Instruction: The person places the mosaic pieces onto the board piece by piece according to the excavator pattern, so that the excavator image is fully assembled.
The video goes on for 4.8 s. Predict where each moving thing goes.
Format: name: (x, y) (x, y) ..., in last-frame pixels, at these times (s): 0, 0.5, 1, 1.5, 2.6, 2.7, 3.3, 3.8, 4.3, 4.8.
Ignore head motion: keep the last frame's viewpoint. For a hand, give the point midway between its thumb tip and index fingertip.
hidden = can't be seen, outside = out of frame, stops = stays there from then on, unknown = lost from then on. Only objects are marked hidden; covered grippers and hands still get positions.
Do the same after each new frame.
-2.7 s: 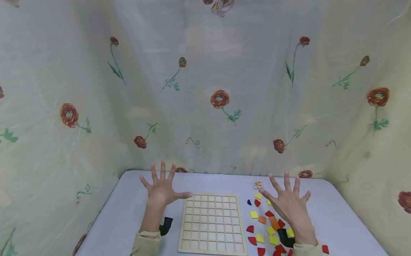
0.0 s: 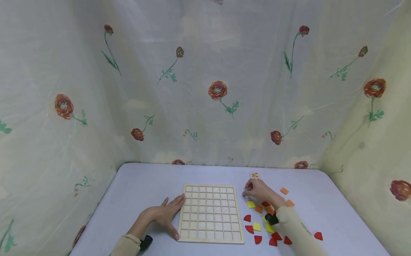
blue semicircle piece: (245, 194) (247, 192) (247, 192) (247, 191) (236, 194) (235, 194) (234, 195) stops
right hand: (246, 187) (246, 190) (247, 189) (247, 189) (237, 191) (237, 191) (236, 191) (250, 194) (252, 199) (249, 199)

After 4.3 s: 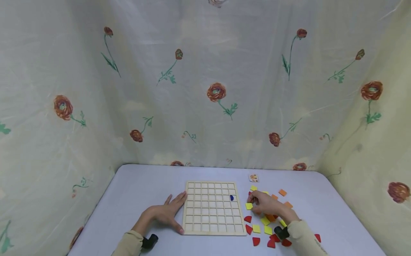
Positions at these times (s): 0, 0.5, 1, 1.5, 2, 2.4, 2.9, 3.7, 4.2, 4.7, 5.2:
yellow square piece: (249, 206) (247, 204) (238, 204) (235, 204) stops
orange square piece: (257, 211) (257, 211) (257, 211) (257, 211) (257, 211) (257, 211) (257, 210) (250, 204) (230, 196) (226, 198) (226, 198)
right hand: (251, 201) (248, 200) (240, 199) (237, 199) (238, 197) (253, 200) (258, 205) (250, 200) (232, 193) (228, 193) (234, 189)

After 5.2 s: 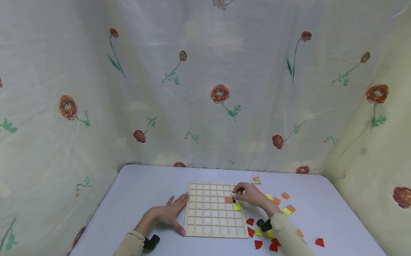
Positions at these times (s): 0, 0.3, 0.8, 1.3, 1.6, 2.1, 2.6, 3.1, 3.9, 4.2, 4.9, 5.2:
orange square piece: (277, 201) (276, 200) (276, 200) (275, 200) (270, 198) (241, 203) (229, 205) stops
orange square piece: (291, 208) (291, 208) (291, 208) (291, 208) (291, 208) (291, 208) (291, 208) (291, 208) (291, 208) (291, 208) (281, 204) (255, 202)
right hand: (236, 191) (257, 191) (276, 195) (276, 197) (269, 195) (242, 199) (232, 201) (232, 200) (286, 200) (290, 203) (280, 200) (256, 198)

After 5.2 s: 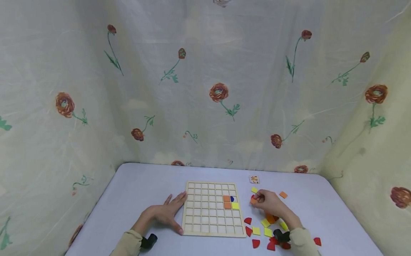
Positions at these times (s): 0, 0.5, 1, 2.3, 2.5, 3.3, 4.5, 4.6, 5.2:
orange square piece: (254, 201) (222, 203) stops
orange square piece: (283, 195) (283, 195) (283, 195) (283, 195) (283, 195) (263, 195) (212, 205) stops
right hand: (254, 197) (226, 199) (223, 200) (281, 189) (284, 191) (264, 193) (216, 200) (216, 200) (248, 209)

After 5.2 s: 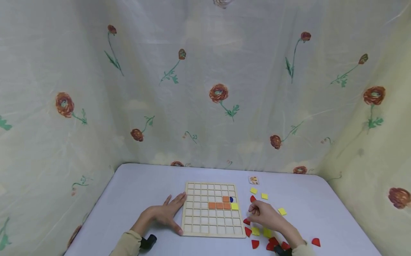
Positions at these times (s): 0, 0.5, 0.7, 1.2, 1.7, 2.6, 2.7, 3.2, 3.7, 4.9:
orange square piece: (294, 232) (294, 232) (294, 232) (282, 221) (224, 204) (211, 199) stops
red quarter-circle piece: (253, 198) (253, 198) (253, 198) (253, 198) (253, 198) (253, 198) (253, 198) (253, 199) (253, 199) (220, 199)

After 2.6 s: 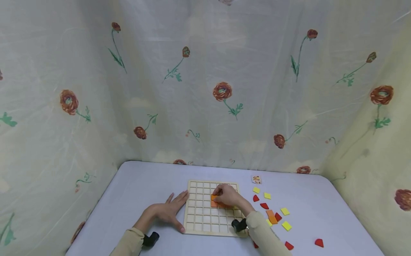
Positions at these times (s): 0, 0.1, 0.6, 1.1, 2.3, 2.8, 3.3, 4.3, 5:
red quarter-circle piece: (256, 198) (256, 198) (255, 199) (255, 199) (222, 198) stops
right hand: (217, 193) (217, 193) (230, 190) (256, 195) (225, 194) (223, 193) (228, 191) (262, 201) (259, 201)

